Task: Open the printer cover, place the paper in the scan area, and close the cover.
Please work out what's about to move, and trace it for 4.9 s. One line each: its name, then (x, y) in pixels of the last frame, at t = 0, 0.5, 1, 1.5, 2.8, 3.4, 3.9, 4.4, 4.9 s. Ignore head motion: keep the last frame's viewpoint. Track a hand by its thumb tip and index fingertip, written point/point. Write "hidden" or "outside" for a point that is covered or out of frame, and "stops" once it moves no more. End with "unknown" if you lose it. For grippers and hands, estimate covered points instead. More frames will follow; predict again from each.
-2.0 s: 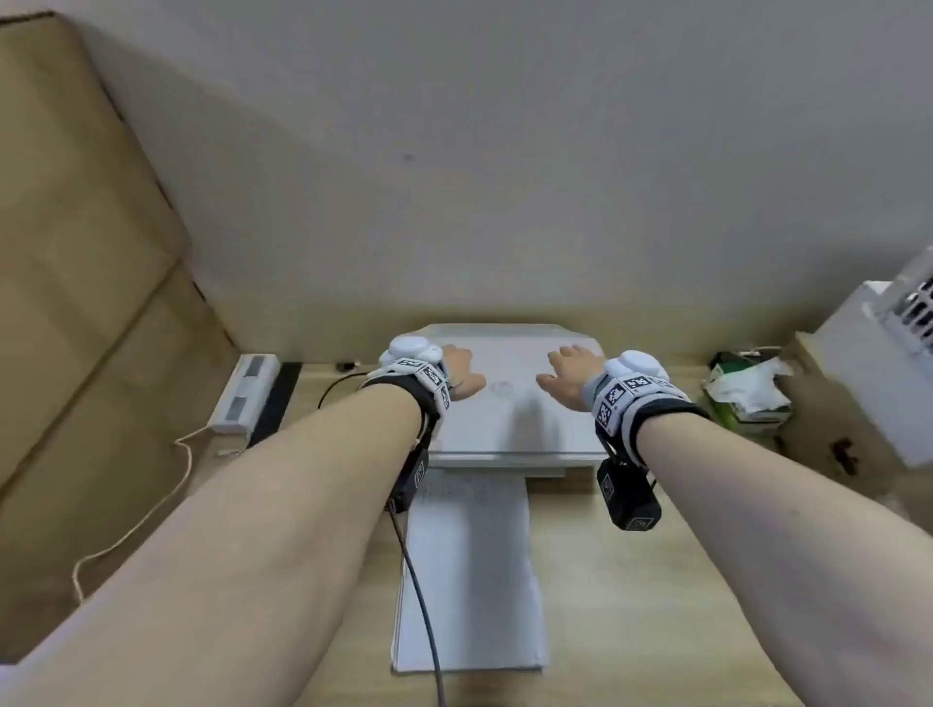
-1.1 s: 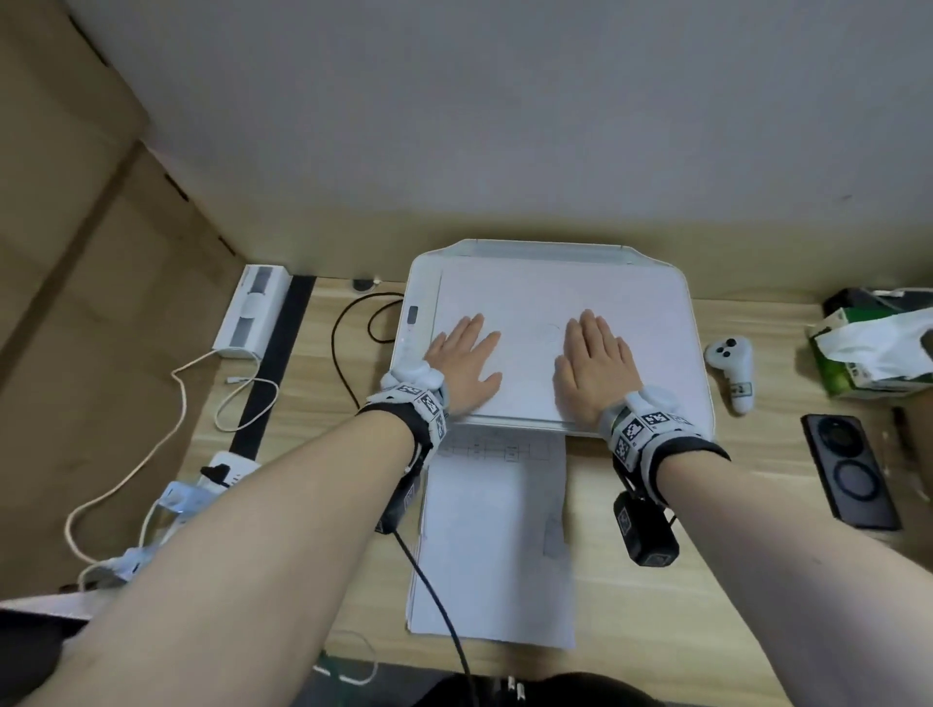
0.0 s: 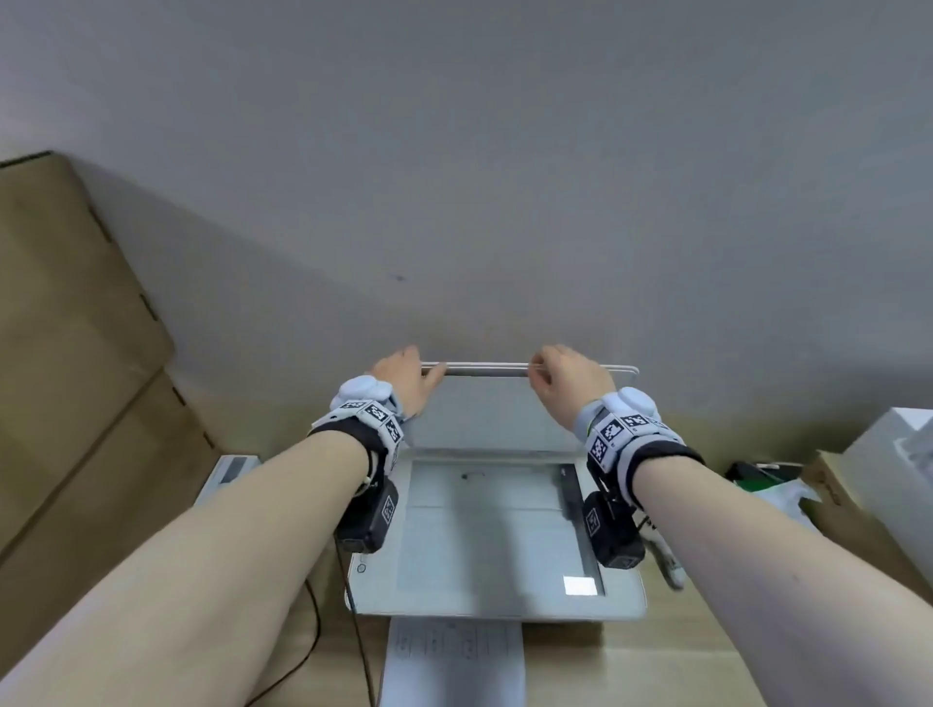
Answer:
white printer cover: (510, 405) (506, 384) stops
torn-edged paper with small table: (455, 671) (455, 671) (455, 671) outside outside (484, 567) (497, 527) stops
left hand: (441, 365)/(411, 370) (424, 416)/(421, 392) outside outside (388, 639)/(377, 649) (416, 532)/(417, 507) (460, 512)/(457, 479) stops
right hand: (534, 370)/(538, 374) (539, 421)/(538, 392) (527, 695)/(528, 689) outside (506, 660)/(500, 660) (526, 567)/(535, 542) (532, 516)/(535, 487) stops

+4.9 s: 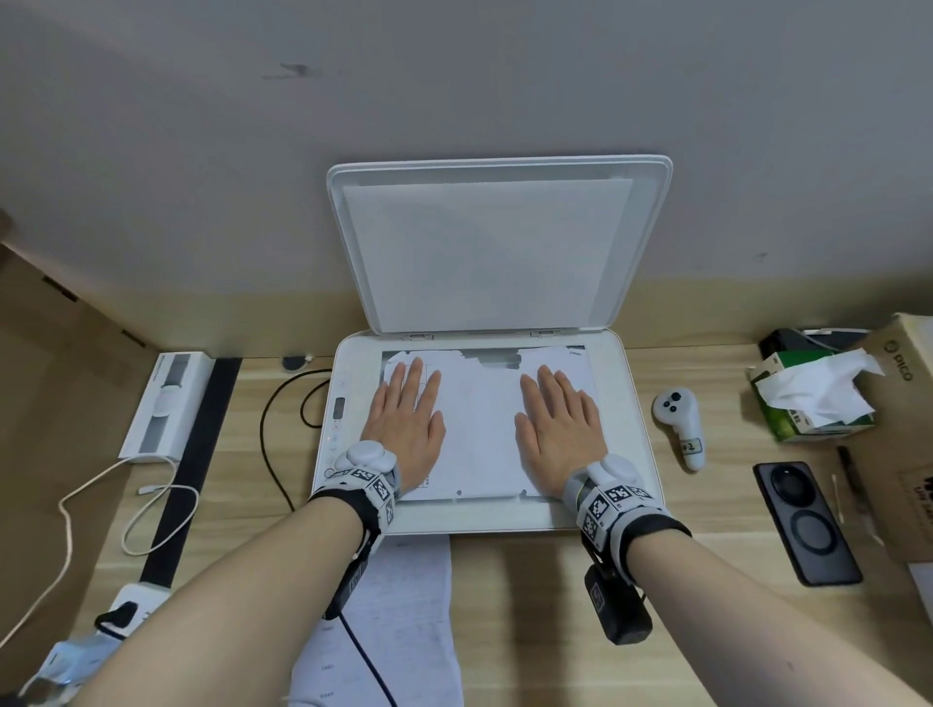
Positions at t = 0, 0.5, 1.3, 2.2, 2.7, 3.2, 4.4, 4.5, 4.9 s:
white printer cover: (497, 246) (497, 246) (504, 252) (496, 419) (489, 440) stops
left hand: (436, 412)/(432, 372) (431, 413)/(430, 372) (397, 206)/(397, 144) (421, 506)/(405, 427) (340, 464)/(337, 427) (334, 442)/(350, 436) (346, 433)/(320, 396) (376, 438)/(355, 386) (431, 520)/(443, 444)
right hand: (525, 414)/(529, 377) (524, 413)/(528, 375) (531, 293)/(535, 269) (475, 517)/(492, 423) (435, 449)/(446, 410) (436, 446)/(443, 401) (438, 458)/(443, 408) (461, 474)/(459, 422) (519, 519)/(530, 483)

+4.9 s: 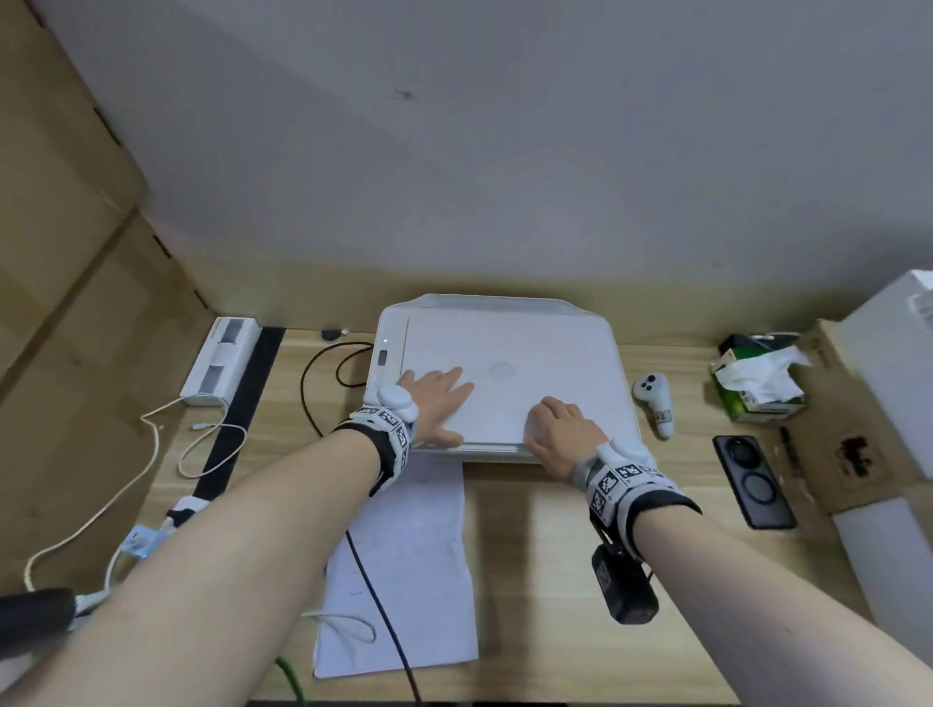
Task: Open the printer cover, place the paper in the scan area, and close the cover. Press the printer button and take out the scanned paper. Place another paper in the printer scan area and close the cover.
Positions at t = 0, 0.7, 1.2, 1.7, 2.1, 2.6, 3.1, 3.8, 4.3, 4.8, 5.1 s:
white printer cover: (507, 379) (521, 314) (520, 245) stops
torn-edged paper with small table: (503, 338) (503, 338) (503, 338) (496, 361) (483, 459) (555, 532) (645, 581) (641, 570) (625, 558) stops
paper with faint printed text: (399, 564) (399, 564) (399, 564) (399, 564) (399, 564) (399, 564) (399, 564) (399, 564) (396, 554) (421, 583) (458, 552)
left hand: (458, 439)/(469, 384) (461, 305)/(423, 305) (452, 206)/(405, 211) (426, 319)/(418, 310) (446, 454)/(416, 483) (497, 519)/(484, 530) (571, 571)/(570, 576) (559, 532)/(534, 556) (355, 540)/(351, 520) (345, 536)/(350, 524) (404, 472)/(403, 491)
right hand: (528, 440)/(536, 418) (552, 314)/(558, 307) (545, 246)/(559, 185) (497, 389)/(499, 357) (514, 457)/(516, 444) (601, 519)/(612, 534) (671, 576)/(684, 593) (642, 553)/(664, 562) (440, 522)/(464, 536) (460, 542)/(490, 563) (514, 488)/(520, 503)

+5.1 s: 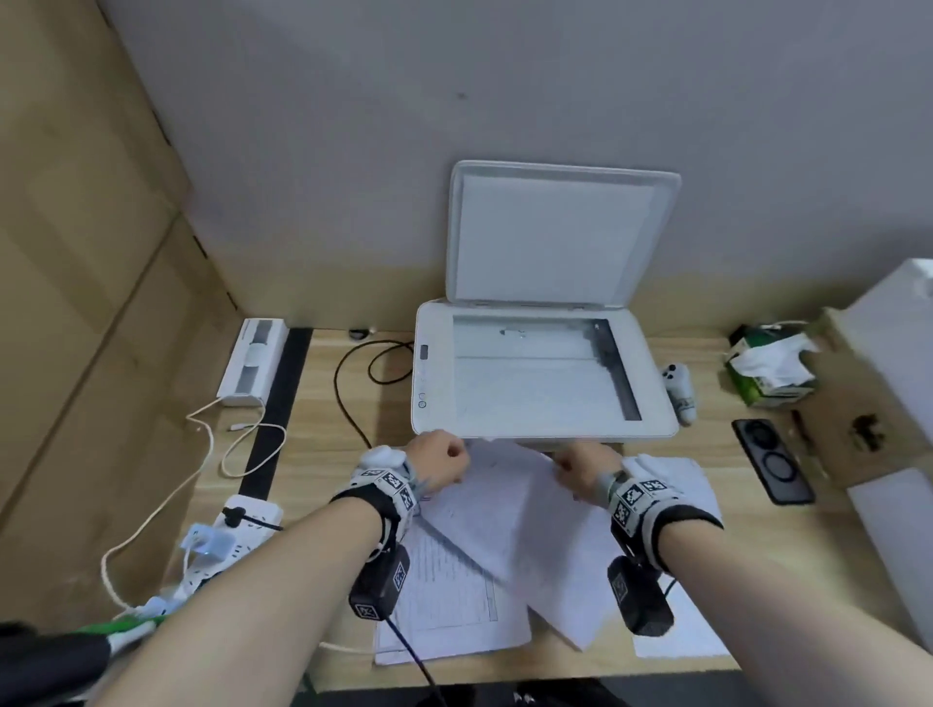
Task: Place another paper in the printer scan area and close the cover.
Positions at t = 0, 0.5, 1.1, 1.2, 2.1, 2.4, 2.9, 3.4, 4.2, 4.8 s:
white printer cover: (554, 236) (554, 236) (554, 236) (554, 236) (554, 236) (554, 236) (551, 261) (547, 355) (553, 370) (553, 370)
paper with faint printed text: (525, 532) (538, 425) (543, 355) (543, 353) (544, 356) (552, 347) stops
left hand: (462, 460)/(462, 478) (490, 419)/(494, 388) (505, 362)/(490, 337) (503, 359)/(487, 336) (505, 361)/(491, 347) (506, 237)/(512, 211) (504, 236)/(492, 237) (513, 401)/(492, 344) (424, 393)/(420, 384) (420, 375)/(424, 383)
right hand: (566, 472)/(573, 485) (567, 415)/(566, 381) (568, 355)/(578, 329) (567, 353)/(576, 327) (568, 357)/(577, 333) (587, 299)/(587, 281) (586, 268)/(589, 214) (556, 405)/(558, 361) (489, 381)/(488, 361) (487, 381)/(484, 353)

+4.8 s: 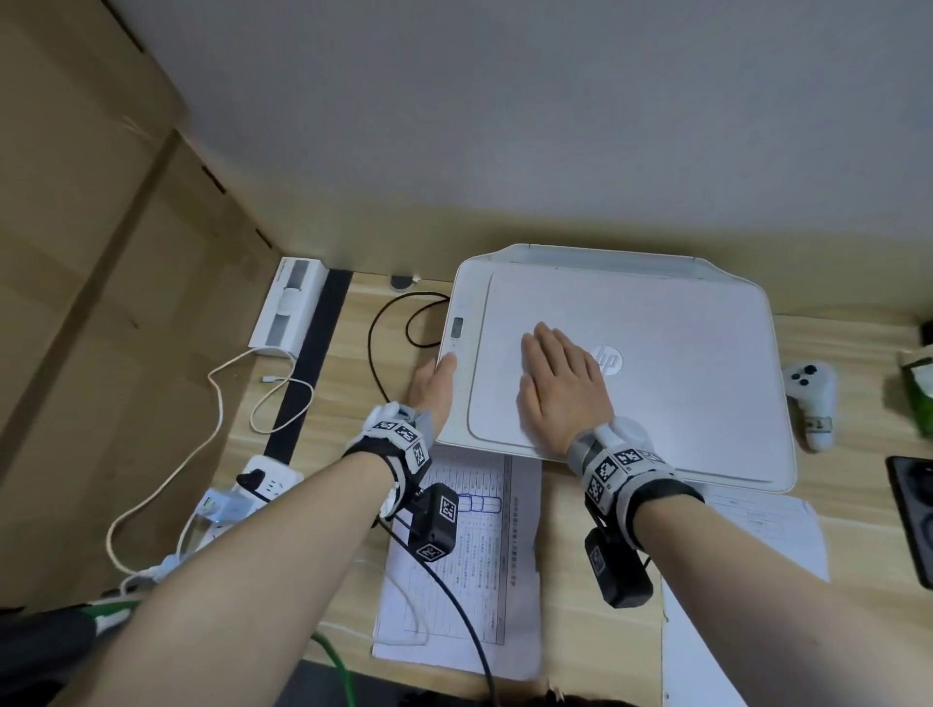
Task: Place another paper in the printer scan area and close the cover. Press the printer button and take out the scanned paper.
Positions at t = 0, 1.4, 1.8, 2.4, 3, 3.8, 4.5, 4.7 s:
white printer cover: (627, 367) (611, 366) (623, 339) (650, 200) (648, 184) stops
paper with faint printed text: (614, 368) (614, 368) (614, 368) (614, 368) (603, 361) (623, 478) (821, 672) (806, 662)
left hand: (449, 357)/(456, 362) (522, 444)/(527, 374) (532, 406)/(526, 364) (553, 150)/(509, 166) (499, 310)/(504, 297) (556, 450)/(533, 452) (692, 633)/(682, 651) (688, 631)/(682, 651)
right hand: (528, 377)/(532, 338) (658, 460)/(659, 428) (667, 390)/(675, 384) (709, 180)/(741, 119) (615, 362)/(613, 340) (697, 482)/(706, 478) (843, 648)/(856, 674) (830, 632)/(838, 651)

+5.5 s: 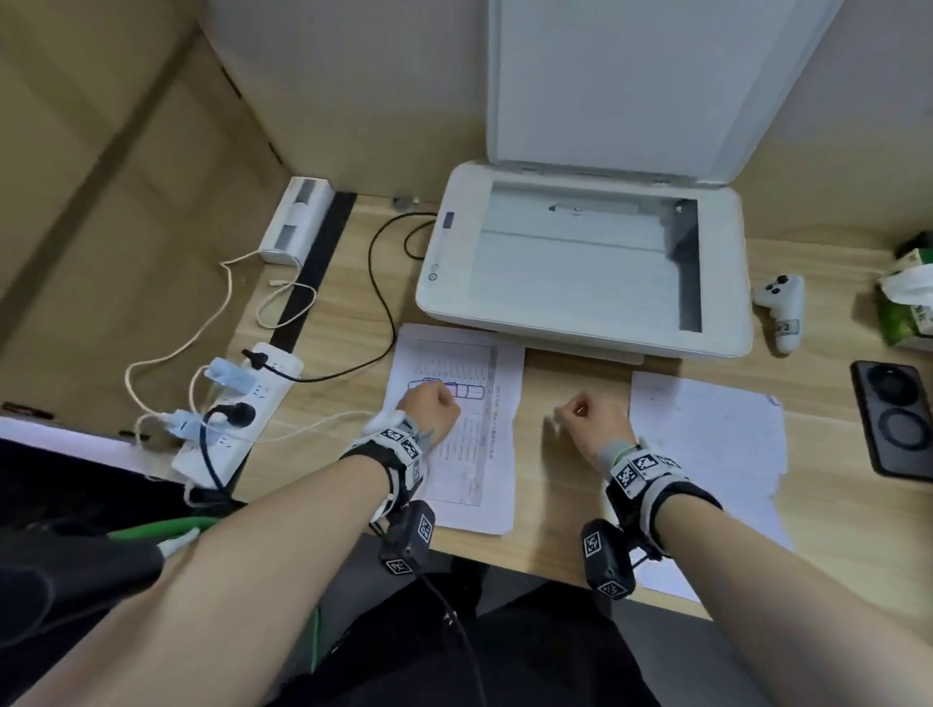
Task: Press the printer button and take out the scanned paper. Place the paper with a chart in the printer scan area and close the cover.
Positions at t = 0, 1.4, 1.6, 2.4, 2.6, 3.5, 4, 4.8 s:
white printer cover: (634, 73) (634, 73) (634, 73) (634, 73) (634, 73) (634, 73) (628, 81) (590, 260)
paper with blue chart: (458, 427) (567, 337) (573, 294) (581, 231) (576, 238) (579, 231) (585, 224) hidden
left hand: (447, 407)/(454, 412) (507, 308)/(512, 272) (510, 286)/(503, 244) (525, 227)/(509, 194) (524, 232)/(507, 198) (525, 234)/(507, 209) outside (507, 326)/(505, 257)
right hand: (557, 409)/(566, 420) (594, 301)/(601, 260) (622, 294)/(644, 280) (622, 246)/(647, 216) (620, 255)/(646, 223) (618, 255)/(642, 229) (650, 91)/(678, 21) (540, 327)/(571, 271)

